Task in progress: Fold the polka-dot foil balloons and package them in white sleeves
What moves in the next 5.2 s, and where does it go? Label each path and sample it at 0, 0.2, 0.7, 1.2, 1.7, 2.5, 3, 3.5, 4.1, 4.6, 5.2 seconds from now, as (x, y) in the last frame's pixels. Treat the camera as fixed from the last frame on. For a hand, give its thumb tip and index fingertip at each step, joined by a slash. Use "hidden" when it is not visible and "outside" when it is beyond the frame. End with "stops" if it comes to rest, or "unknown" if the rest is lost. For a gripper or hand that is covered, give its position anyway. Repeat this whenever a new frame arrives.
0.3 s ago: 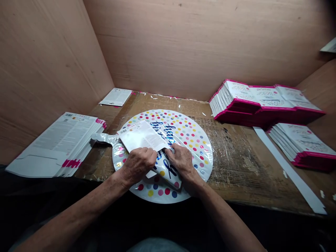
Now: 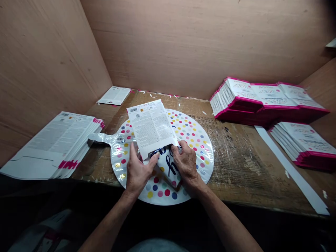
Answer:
polka-dot foil balloon: (168, 165) (171, 164) (167, 164) (162, 156) (159, 153) hidden hidden hidden hidden hidden hidden
white printed sleeve: (152, 128) (155, 130) (156, 131) (156, 130) (151, 131) (163, 140) (168, 156) (173, 170) (175, 167) (176, 172) (189, 172)
left hand: (158, 153)/(140, 139) (158, 149)/(152, 147) (156, 153)/(162, 150) (135, 133)/(157, 126) (137, 134)/(151, 130) (154, 136)/(167, 137) (167, 147)/(165, 138) (177, 161)/(182, 151) (184, 157)/(187, 147) (183, 158)/(186, 149) (178, 155)/(177, 143)
right hand: (173, 145)/(175, 148) (175, 145)/(176, 146) (175, 180)/(168, 170) (167, 175)/(159, 167) (158, 172)/(151, 154) (158, 157)/(153, 153) (171, 186)/(166, 185) (182, 180)/(178, 176) (185, 182)/(179, 177) (180, 184)/(180, 183) (211, 159)/(215, 153)

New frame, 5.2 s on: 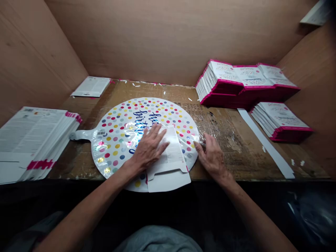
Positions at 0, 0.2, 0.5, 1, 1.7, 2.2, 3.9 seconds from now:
white printed sleeve: (166, 157) (159, 149) (159, 149) (156, 148) (161, 153) (163, 155) (133, 130)
stack of polka-dot foil balloons: (145, 143) (149, 144) (146, 135) stops
polka-dot foil balloon: (145, 141) (149, 143) (145, 134) (143, 135) stops
left hand: (162, 143)/(161, 131) (121, 141)/(107, 133) (122, 135)/(108, 127) (159, 153)/(163, 144) (160, 154)/(165, 145) (161, 155)/(164, 144) (133, 143)/(134, 142)
right hand: (194, 143)/(199, 137) (192, 131)/(197, 132) (189, 127)/(194, 126) (167, 165)/(164, 164) (162, 165)/(167, 164) (183, 191)/(185, 182) (140, 152)/(142, 150)

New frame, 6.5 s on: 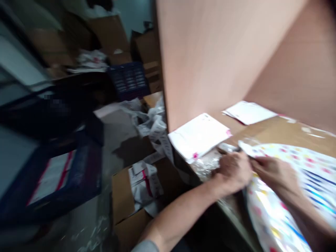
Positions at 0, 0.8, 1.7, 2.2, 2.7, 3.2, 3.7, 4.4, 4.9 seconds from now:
polka-dot foil balloon: (302, 196) outside outside outside outside outside outside outside outside
left hand: (245, 162)/(246, 163) (248, 152)/(244, 158) outside outside outside/(317, 236) outside (335, 185)/(316, 185) outside/(325, 171) outside
right hand: (248, 162)/(250, 168) (252, 157)/(252, 164) outside outside outside outside outside outside outside

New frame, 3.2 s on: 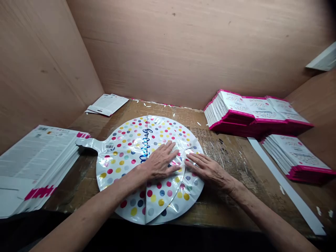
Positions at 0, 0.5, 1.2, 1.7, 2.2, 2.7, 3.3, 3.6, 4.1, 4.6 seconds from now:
polka-dot foil balloon: (165, 165) (172, 131) (167, 135) (167, 150) (151, 182) (148, 179) (145, 154) (141, 174) (144, 160) (144, 164)
left hand: (179, 167)/(178, 152) (150, 141)/(148, 145) (160, 141)/(153, 132) (160, 150)/(159, 157) (146, 174)/(138, 179) (123, 192)/(134, 177) (122, 164)/(122, 166) (120, 175)/(141, 168) (131, 161)/(128, 158) (132, 161)/(126, 154)
right hand: (195, 171)/(185, 165) (188, 128)/(192, 135) (181, 147)/(176, 141) (180, 168)/(177, 167) (169, 188)/(159, 173) (162, 179)/(155, 176) (134, 171)/(132, 163) (151, 196)/(137, 191) (154, 150)/(159, 155) (143, 155)/(145, 150)

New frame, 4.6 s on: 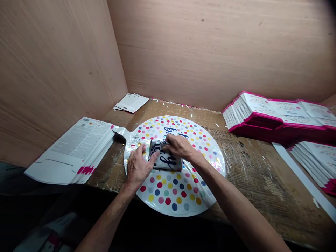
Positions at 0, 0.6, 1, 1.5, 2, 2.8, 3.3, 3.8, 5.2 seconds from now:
polka-dot foil balloon: (166, 155) (173, 182) (186, 181) (196, 193) (176, 196) (177, 185) (180, 184) (193, 186) (171, 177)
white printed sleeve: (71, 149) (79, 148) (112, 156) (151, 166) (149, 168) (152, 143) (167, 136) (179, 143) (167, 152)
left hand: (157, 151)/(150, 145) (95, 150)/(87, 150) unknown
right hand: (166, 147)/(166, 144) (170, 163)/(177, 169) (185, 162)/(187, 168) (192, 174)/(195, 180) (172, 177)/(180, 184) (176, 165)/(180, 171) (189, 162)/(188, 164) (202, 164)/(202, 165) (176, 184)/(173, 167)

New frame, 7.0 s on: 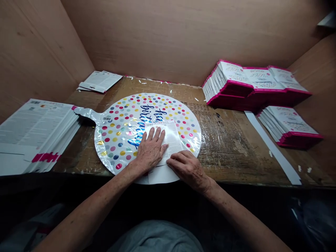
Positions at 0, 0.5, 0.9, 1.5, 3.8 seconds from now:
white printed sleeve: (164, 150) (159, 155) (165, 153) (166, 147) (93, 77)
left hand: (167, 145)/(165, 133) (163, 145)/(162, 134) (171, 145)/(169, 132) (162, 174)/(163, 174) (93, 83)/(92, 84)
right hand: (170, 164)/(167, 164) (160, 168)/(167, 162) (182, 192)/(183, 176) (176, 176)/(173, 172) (132, 172)/(135, 177)

